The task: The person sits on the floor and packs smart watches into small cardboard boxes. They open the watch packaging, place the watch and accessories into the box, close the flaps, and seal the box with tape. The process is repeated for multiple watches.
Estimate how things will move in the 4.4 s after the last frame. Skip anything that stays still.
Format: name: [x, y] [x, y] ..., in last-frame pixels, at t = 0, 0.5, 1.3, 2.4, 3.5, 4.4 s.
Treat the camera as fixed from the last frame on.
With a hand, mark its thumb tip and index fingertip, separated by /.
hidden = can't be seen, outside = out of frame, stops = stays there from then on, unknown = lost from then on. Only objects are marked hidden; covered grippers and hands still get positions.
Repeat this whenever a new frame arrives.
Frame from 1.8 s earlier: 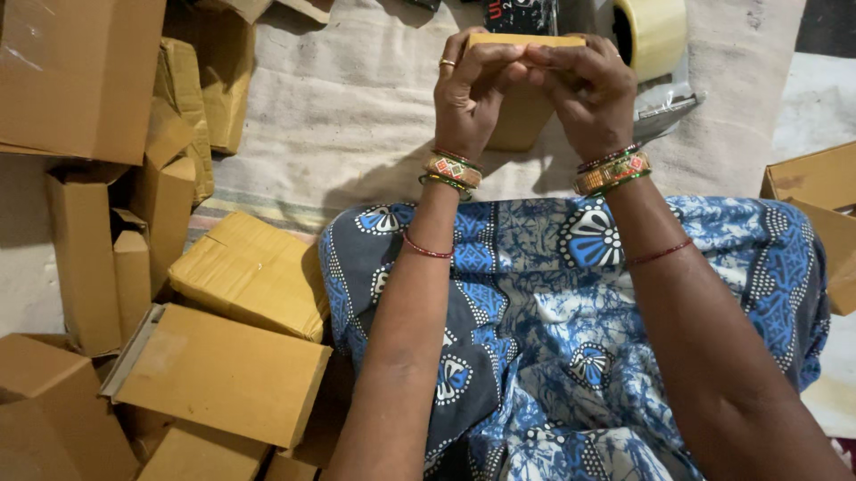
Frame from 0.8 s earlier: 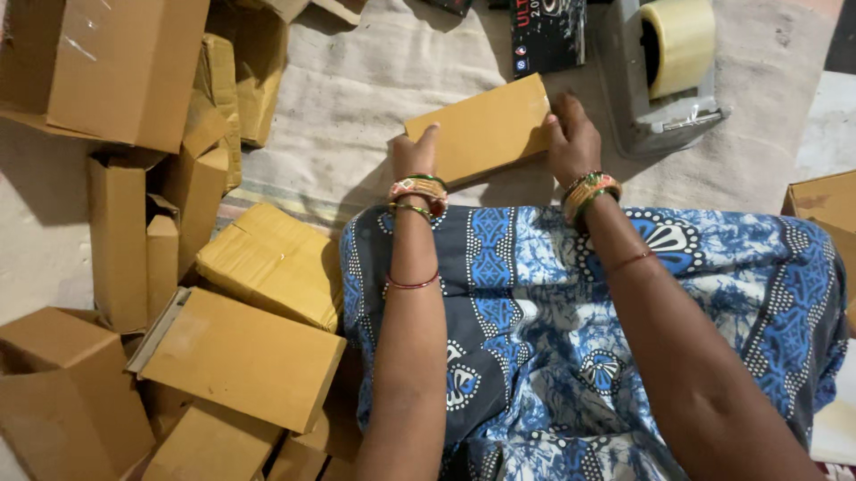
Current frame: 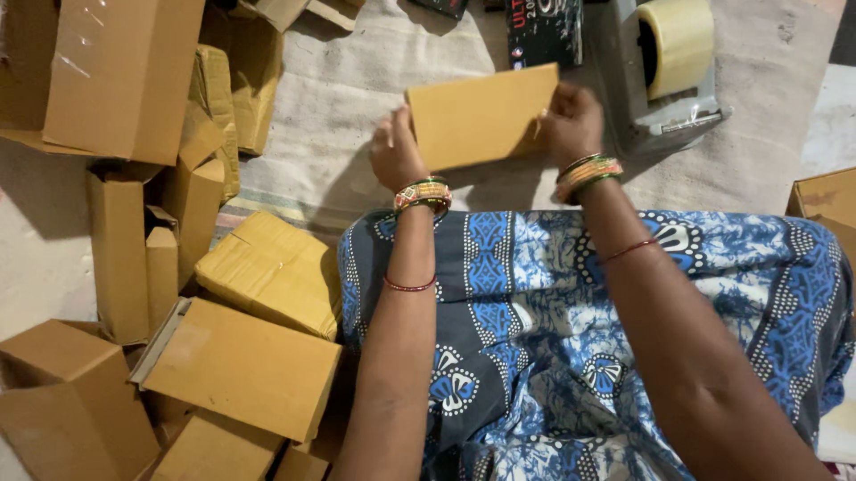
small flat brown cardboard box: [481, 118] [500, 113] [502, 117] [612, 165] hidden hidden
black Ultra smart watch box lid: [543, 27] [543, 27] [543, 27] [543, 27] [543, 27] [504, 124]
left hand: [399, 108]/[402, 116] [398, 99]/[404, 103] [433, 93]/[436, 109] [532, 136]/[517, 90] [466, 118]/[463, 108] [493, 128]/[497, 113]
right hand: [549, 105]/[557, 85] [566, 117]/[585, 105] [534, 133]/[572, 108] [690, 164]/[710, 126] [840, 134]/outside [532, 193]/[542, 144]

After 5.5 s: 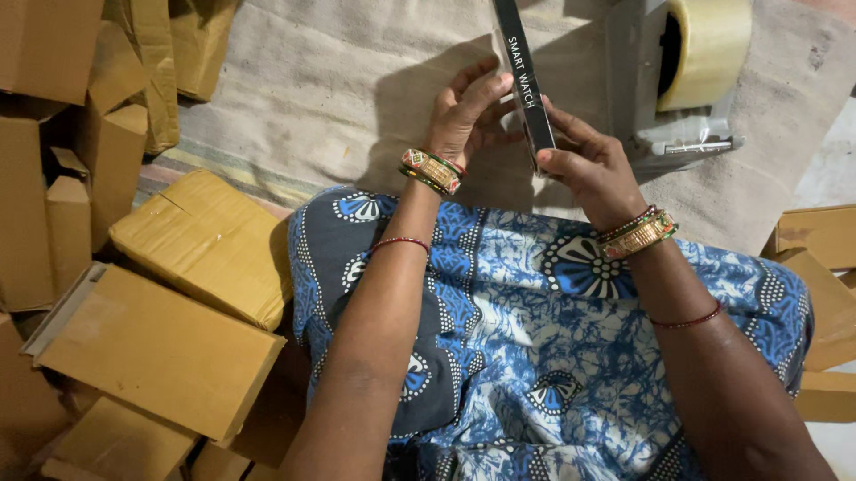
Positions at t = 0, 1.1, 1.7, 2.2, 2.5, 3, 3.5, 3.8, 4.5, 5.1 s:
black Ultra smart watch box lid: [523, 75] [531, 71] [591, 57] [549, 71] [550, 73] [552, 70] [584, 54] [524, 61] [507, 67] [502, 67]
white tray with smart watch and accessories: [506, 69] [487, 86] [442, 73] [417, 56] [424, 58] [429, 55] [438, 64] [446, 83] [464, 110] [464, 115]
left hand: [499, 81]/[496, 60] [464, 89]/[481, 51] [385, 52]/[420, 34] [373, 63]/[399, 31] [382, 56]/[416, 21] [377, 41]/[427, 7] [349, 35]/[437, 1] [398, 50]/[413, 25] [435, 47]/[483, 43] [430, 55]/[480, 48]
right hand: [543, 155]/[543, 105] [554, 150]/[541, 102] [578, 120]/[571, 80] [528, 180]/[554, 94] [529, 179]/[554, 95] [528, 179]/[554, 93] [587, 120]/[570, 81] [526, 158]/[540, 92] [494, 186]/[519, 103] [495, 188]/[514, 108]

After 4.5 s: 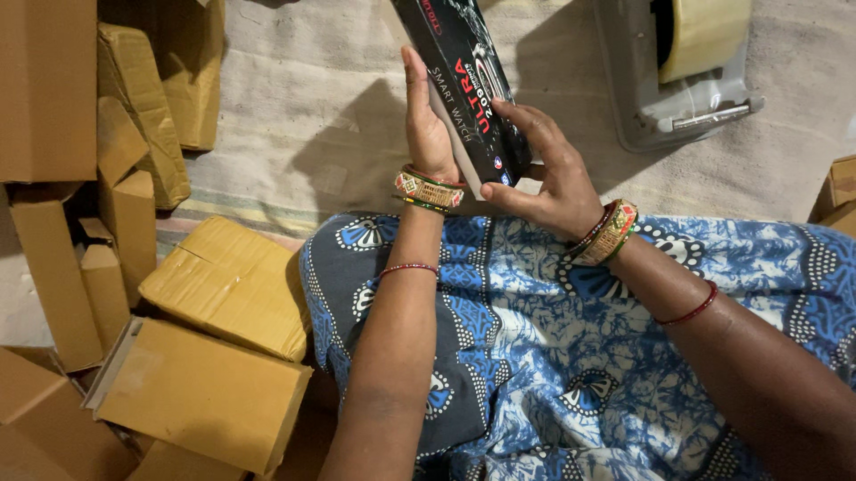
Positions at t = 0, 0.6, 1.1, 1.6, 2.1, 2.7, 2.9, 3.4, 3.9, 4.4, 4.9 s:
black Ultra smart watch box lid: [465, 80] [462, 79] [449, 98] [442, 96] [439, 94] [510, 53] [511, 53] [480, 63] [521, 75] [533, 95] [538, 97]
white tray with smart watch and accessories: [444, 118] [447, 121] [451, 125] [441, 131] [435, 126] [495, 64] [496, 63] hidden hidden hidden hidden
large open brown cardboard box: [47, 87] [47, 87] [47, 87] [47, 87] [47, 87] [47, 87] [47, 87] [47, 87] [47, 87] [47, 87] [30, 34]
left hand: [403, 58]/[455, 41] [401, 65]/[453, 45] [456, 77]/[454, 72] [378, 70]/[427, 49] [372, 76]/[421, 46] [515, 101]/[465, 14] [519, 97]/[462, 11] [458, 61]/[456, 45] [492, 85]/[455, 68] [266, 151]/[211, 126] outside
right hand: [487, 192]/[500, 100] [490, 194]/[497, 105] [485, 197]/[488, 111] [480, 190]/[478, 129] [482, 192]/[484, 136] [560, 105]/[547, 55] [549, 111]/[542, 61] [498, 165]/[527, 82] [550, 127]/[574, 106] [562, 145]/[588, 118] [565, 146]/[588, 120]

